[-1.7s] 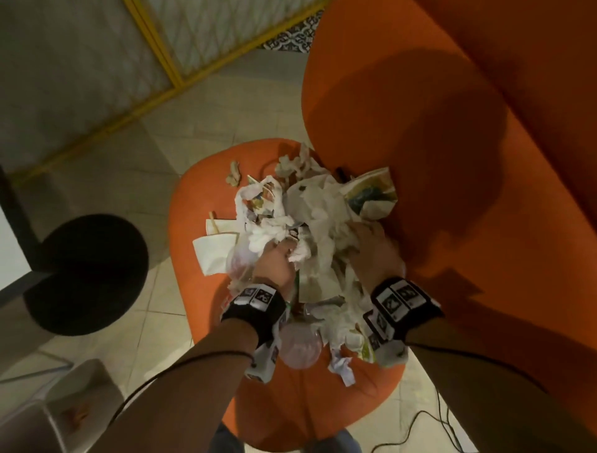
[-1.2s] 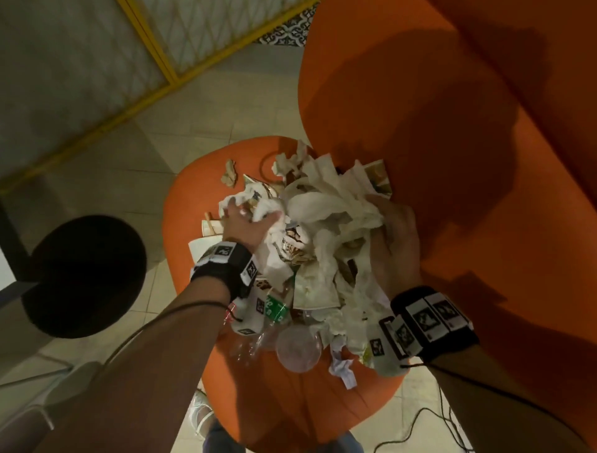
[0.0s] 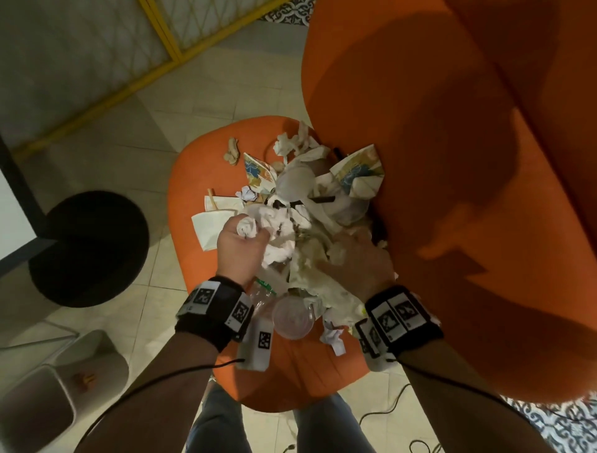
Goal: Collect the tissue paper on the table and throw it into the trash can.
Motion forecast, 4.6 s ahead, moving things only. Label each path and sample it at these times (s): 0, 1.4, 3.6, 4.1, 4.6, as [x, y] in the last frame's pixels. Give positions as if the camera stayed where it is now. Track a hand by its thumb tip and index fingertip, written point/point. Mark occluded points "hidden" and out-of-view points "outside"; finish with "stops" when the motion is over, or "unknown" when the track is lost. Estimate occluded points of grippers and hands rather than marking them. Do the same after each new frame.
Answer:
wad of white tissue paper: [294, 243] [344, 219] outside outside [21, 417]
left hand: [266, 227]/[260, 223] [313, 206]/[307, 201] unknown
right hand: [319, 261]/[336, 239] [374, 232]/[396, 233] outside outside outside

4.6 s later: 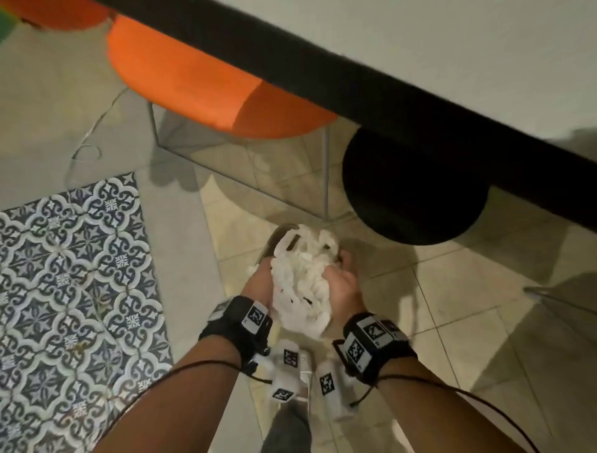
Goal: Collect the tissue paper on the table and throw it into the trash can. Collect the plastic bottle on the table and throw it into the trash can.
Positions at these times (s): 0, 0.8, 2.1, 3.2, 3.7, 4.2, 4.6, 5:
wad of white tissue paper: [302, 278] [312, 289] stops
red-label plastic bottle: hidden hidden outside outside [551, 380] [292, 277] [301, 285] [310, 293]
green-label plastic bottle: hidden hidden outside outside outside [374, 303] [359, 323] hidden
left hand: [284, 257]/[293, 267] [310, 280]/[320, 277] outside outside outside [315, 330]/[282, 289] [377, 348]/[353, 320] outside
right hand: [322, 268]/[325, 250] [364, 289]/[354, 279] outside outside outside [346, 334]/[385, 282] [423, 377]/[474, 328] outside

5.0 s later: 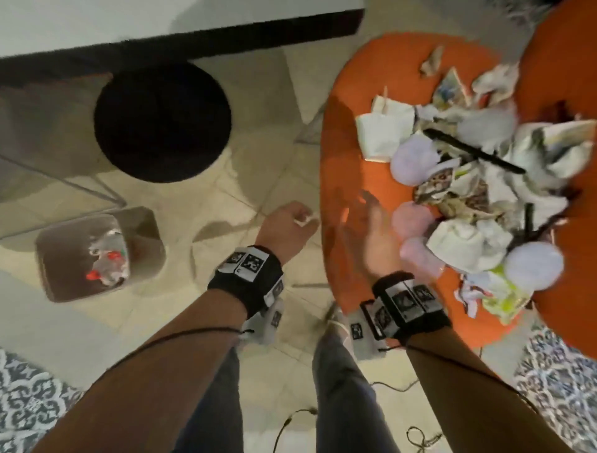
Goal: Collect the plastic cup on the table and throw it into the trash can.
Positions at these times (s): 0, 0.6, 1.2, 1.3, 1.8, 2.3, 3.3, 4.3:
clear lid with crushed paper cup: [423, 254] [425, 240] [417, 235] [410, 237] [403, 232] [460, 239] [458, 232] outside
translucent plastic cup lid: [534, 265] [523, 261] [532, 250] [516, 259] [488, 280] [517, 279] [535, 243] [44, 235]
left hand: [318, 219]/[313, 216] [444, 282]/[428, 226] [435, 240]/[402, 229] [429, 241]/[398, 227] [412, 219]/[388, 210] [479, 239]/[464, 228] [480, 235]/[471, 216] outside
right hand: [348, 214]/[359, 199] [501, 273]/[555, 259] [533, 252]/[549, 246] [519, 259]/[532, 249] [486, 281]/[506, 282] [516, 278]/[522, 280] [533, 244]/[551, 242] [43, 242]/[55, 218]

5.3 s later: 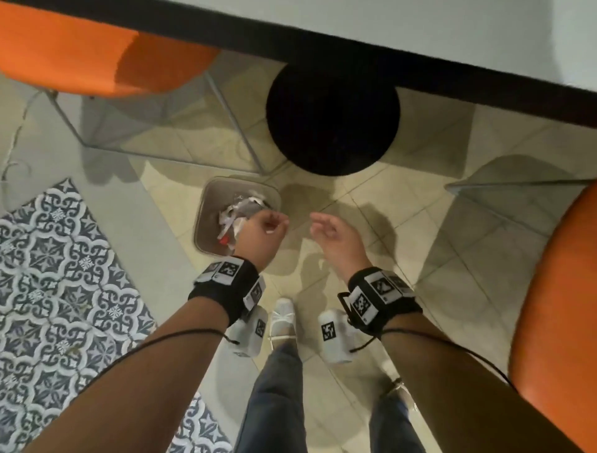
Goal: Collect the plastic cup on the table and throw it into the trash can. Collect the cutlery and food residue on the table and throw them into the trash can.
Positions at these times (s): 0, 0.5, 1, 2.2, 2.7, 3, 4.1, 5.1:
white plastic fork with scraps: hidden hidden outside outside outside outside outside [208, 220]
black straws with food wrapper: outside outside outside outside outside outside outside [231, 208]
left hand: [286, 223]/[287, 223] outside outside outside outside outside outside [217, 232]/[210, 229]
right hand: [312, 226]/[310, 214] outside outside outside outside outside outside [236, 238]/[245, 233]

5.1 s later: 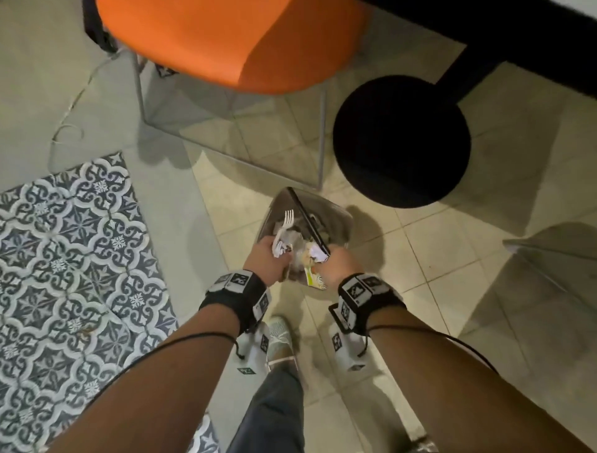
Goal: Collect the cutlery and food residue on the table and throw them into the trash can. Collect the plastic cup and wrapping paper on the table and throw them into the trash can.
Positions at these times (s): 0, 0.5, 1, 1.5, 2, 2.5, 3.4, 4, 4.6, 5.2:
black straws with food wrapper: [310, 227] [311, 231] [300, 242] stops
left hand: [291, 251]/[281, 244] [300, 252]/[286, 235] [298, 228]/[293, 218] [586, 330]/outside outside outside outside outside outside outside
right hand: [311, 262]/[318, 257] [318, 258]/[325, 264] [299, 230]/[328, 228] outside outside outside outside outside outside outside

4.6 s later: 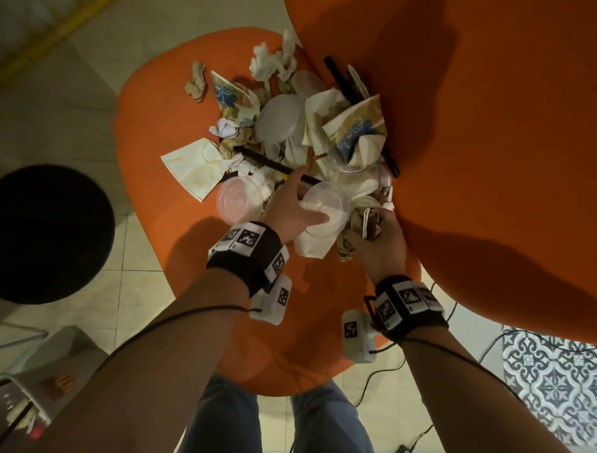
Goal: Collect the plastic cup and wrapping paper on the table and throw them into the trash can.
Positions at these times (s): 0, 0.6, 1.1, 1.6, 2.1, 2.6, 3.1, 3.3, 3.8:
clear lid with white paper cup: [323, 213] [312, 256] [309, 249] [235, 273] [256, 301] [218, 299] [51, 389] outside outside
crumpled brown patterned wrapping paper: [366, 224] [377, 231] [359, 252] [298, 241] [280, 237] [292, 249] [150, 310] [28, 392] outside
left hand: [329, 217]/[305, 166] [316, 257]/[308, 255] [326, 248]/[324, 218] [243, 258]/[239, 248] [275, 296]/[261, 277] [242, 283]/[231, 260] [133, 327]/[116, 300] [52, 396]/[38, 378] outside
right hand: [344, 232]/[362, 212] [357, 243]/[377, 218] [340, 263]/[347, 230] [302, 256]/[302, 213] [286, 244]/[295, 217] [299, 254]/[307, 232] [208, 288]/[205, 260] [128, 345]/[121, 315] outside

